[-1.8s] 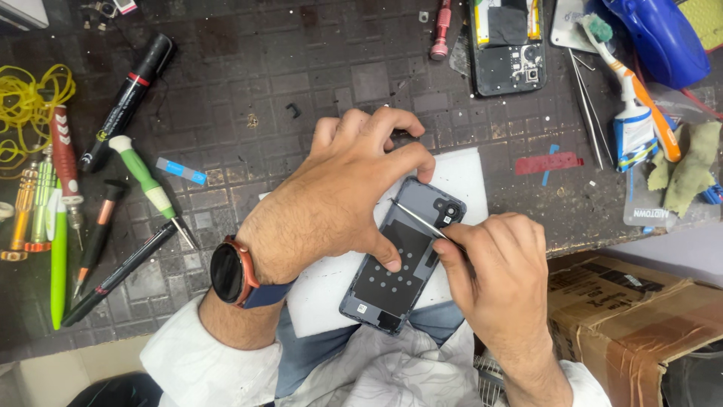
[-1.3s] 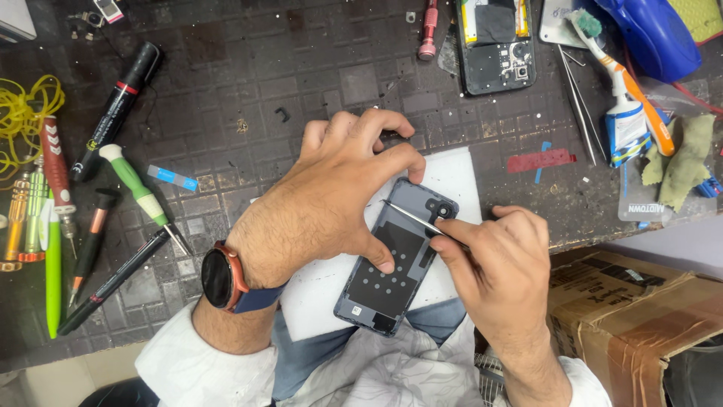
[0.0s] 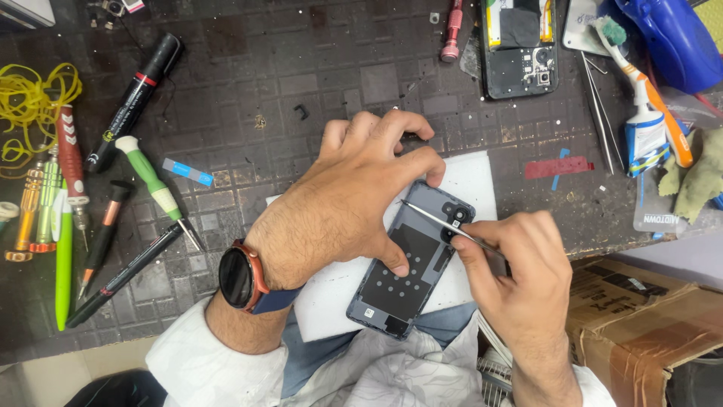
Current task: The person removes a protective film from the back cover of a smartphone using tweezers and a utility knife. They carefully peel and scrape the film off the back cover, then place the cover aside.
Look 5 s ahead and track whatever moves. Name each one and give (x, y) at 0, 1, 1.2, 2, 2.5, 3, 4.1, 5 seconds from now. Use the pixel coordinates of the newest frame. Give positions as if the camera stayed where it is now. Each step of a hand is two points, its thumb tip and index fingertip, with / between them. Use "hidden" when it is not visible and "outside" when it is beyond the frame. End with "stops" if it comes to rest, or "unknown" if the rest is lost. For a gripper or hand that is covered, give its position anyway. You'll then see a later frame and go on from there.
silver tweezers: (458, 231) (465, 225) (469, 220) (464, 222) (469, 223) (469, 223) (487, 234) (487, 243)
left hand: (396, 279)/(433, 190) (395, 280)/(431, 192) (395, 281)/(431, 191) (397, 279)/(432, 189) (399, 281)/(438, 190) (397, 280)/(434, 192) (457, 230)/(446, 215) (451, 238)/(449, 219)
right hand: (455, 237)/(470, 229) (460, 232)/(484, 219) (464, 222)/(491, 218) (464, 227)/(482, 216) (465, 223)/(483, 218) (471, 226)/(490, 220) (487, 241)/(497, 231) (478, 246)/(496, 235)

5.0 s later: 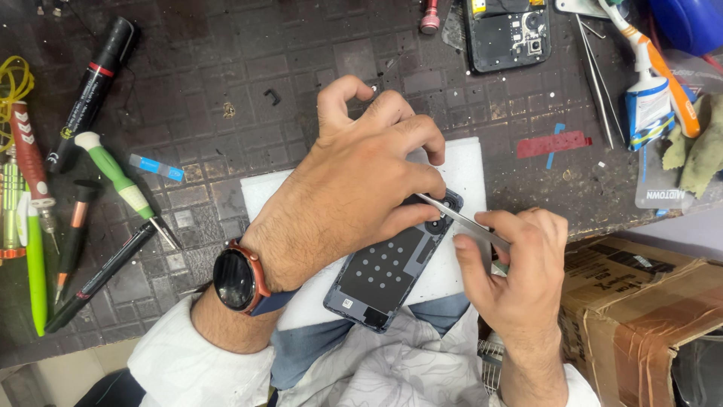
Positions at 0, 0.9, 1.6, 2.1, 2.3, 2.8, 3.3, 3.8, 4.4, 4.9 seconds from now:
silver tweezers: (474, 227) (472, 230) (490, 225) (530, 238) (515, 259) (528, 283) (636, 308) (485, 234) (474, 233) (461, 218)
olive green cloth: (700, 149) (700, 149) (700, 149) (700, 149) (700, 149) (700, 149) (700, 149) (700, 149) (700, 149) outside
left hand: (435, 223)/(432, 204) (435, 226)/(432, 202) (438, 207)/(431, 193) (457, 227)/(439, 229) (460, 239)/(444, 232) (455, 248)/(434, 249) (467, 184)/(430, 171) (492, 266)/(467, 240) (492, 246)/(462, 274) (481, 219)/(459, 230)
right hand: (465, 230)/(484, 218) (453, 229)/(471, 219) (484, 222)/(504, 223) (533, 230)/(544, 226) (506, 264)/(517, 258) (526, 280)/(540, 293) (643, 324)/(603, 334) (476, 270)/(470, 272) outside outside

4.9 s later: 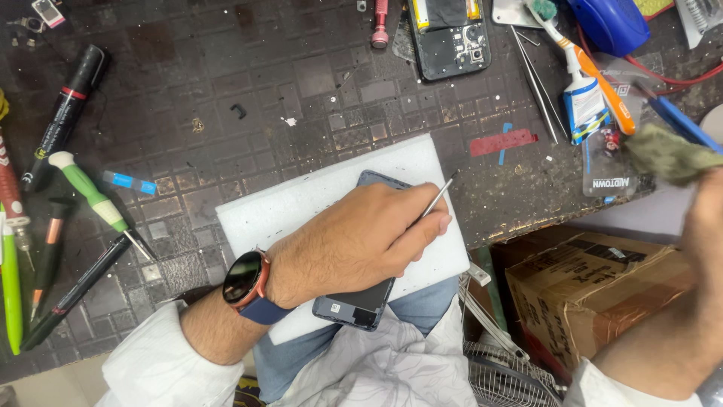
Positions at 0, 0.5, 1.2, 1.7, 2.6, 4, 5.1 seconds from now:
silver tweezers: (421, 219) (416, 213) (424, 223) (412, 234) (422, 237) (417, 243) (420, 248)
blue utility knife: (686, 124) (629, 172) (537, 250) (505, 267) (481, 266) (482, 263) (523, 248)
olive green cloth: (672, 155) (676, 57) (655, 60) stops
left hand: (438, 219)/(422, 232) (438, 211)/(431, 221) (436, 226)/(433, 248) (433, 245)/(424, 266) (438, 244)/(431, 251) (424, 247)/(425, 265) (430, 251)/(424, 277)
right hand: (676, 166)/(688, 150) (670, 143)/(680, 138) (522, 258)/(532, 246) (496, 277)/(500, 262) (470, 264)/(491, 260) (474, 259)/(491, 263) (514, 245)/(528, 250)

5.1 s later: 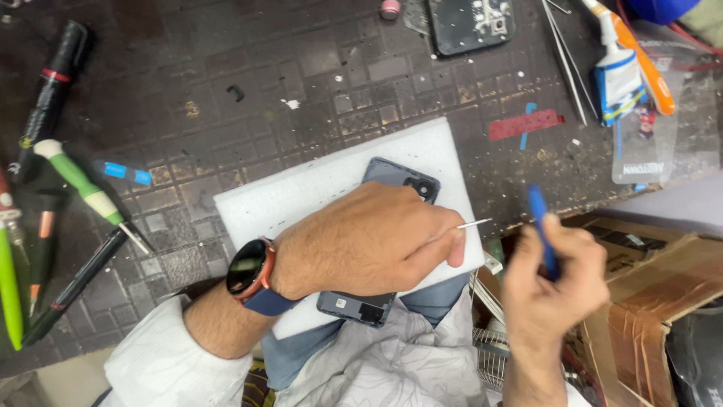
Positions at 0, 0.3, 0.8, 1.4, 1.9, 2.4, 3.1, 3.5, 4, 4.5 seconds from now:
blue utility knife: (544, 234) (528, 276) (525, 251) (535, 127) stops
left hand: (446, 237)/(439, 263) (449, 234)/(441, 262) (443, 237)/(437, 265) (451, 230)/(412, 259) (446, 232)/(411, 262) (448, 233)/(412, 261) (451, 234)/(407, 260) (450, 240)/(416, 259) (454, 231)/(420, 252) (447, 233)/(396, 254)
right hand: (533, 230)/(549, 236) (516, 263)/(542, 272) (519, 247)/(531, 258) (551, 166)/(590, 152) (470, 209)/(478, 194) (466, 204)/(473, 197) (472, 209)/(479, 205) (476, 217)/(480, 208) (483, 208)/(485, 206) (639, 198)/(629, 209)

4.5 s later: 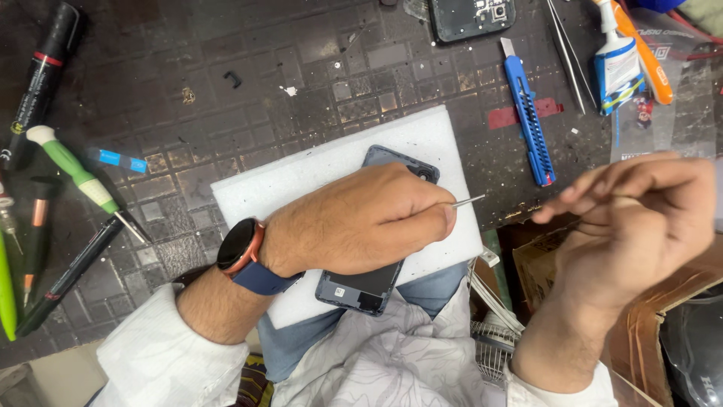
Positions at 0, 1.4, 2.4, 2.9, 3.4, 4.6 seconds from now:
gray phone back cover: (377, 230) (377, 230) (377, 230) (377, 230) (352, 218) (349, 232)
silver tweezers: (432, 211) hidden (536, 253) (506, 239) (507, 234) (564, 146)
white foam pad: (354, 217) (354, 217) (354, 217) (354, 217) (354, 217) (334, 204)
left hand: (446, 218)/(396, 240) (421, 241)/(452, 291) (332, 65)/(355, 120) (397, 136)/(382, 117) (386, 197)/(385, 135) (378, 199)/(386, 147)
right hand: (634, 183)/(625, 193) (432, 248)/(452, 219) (559, 256)/(554, 256) (478, 231)/(502, 226) (473, 224)/(493, 218) (575, 157)/(555, 143)

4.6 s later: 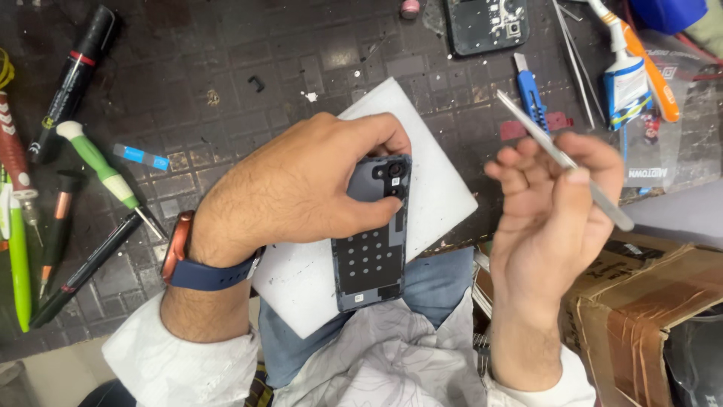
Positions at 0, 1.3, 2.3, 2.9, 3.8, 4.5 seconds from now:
gray phone back cover: (371, 232) (377, 205) (376, 220) (377, 226) stops
silver tweezers: (566, 162) (535, 177) (538, 166) (469, 243) (424, 230) (419, 225)
white foam pad: (352, 208) (372, 179) (371, 197) stops
left hand: (392, 206)/(401, 157) (388, 173)/(389, 131) (378, 193)/(381, 164) (369, 199)/(374, 172) stops
right hand: (577, 172)/(557, 159) (477, 164)/(511, 161) (443, 158)/(496, 159) (470, 270)/(468, 218) (417, 229)/(432, 221) (403, 211)/(417, 208)

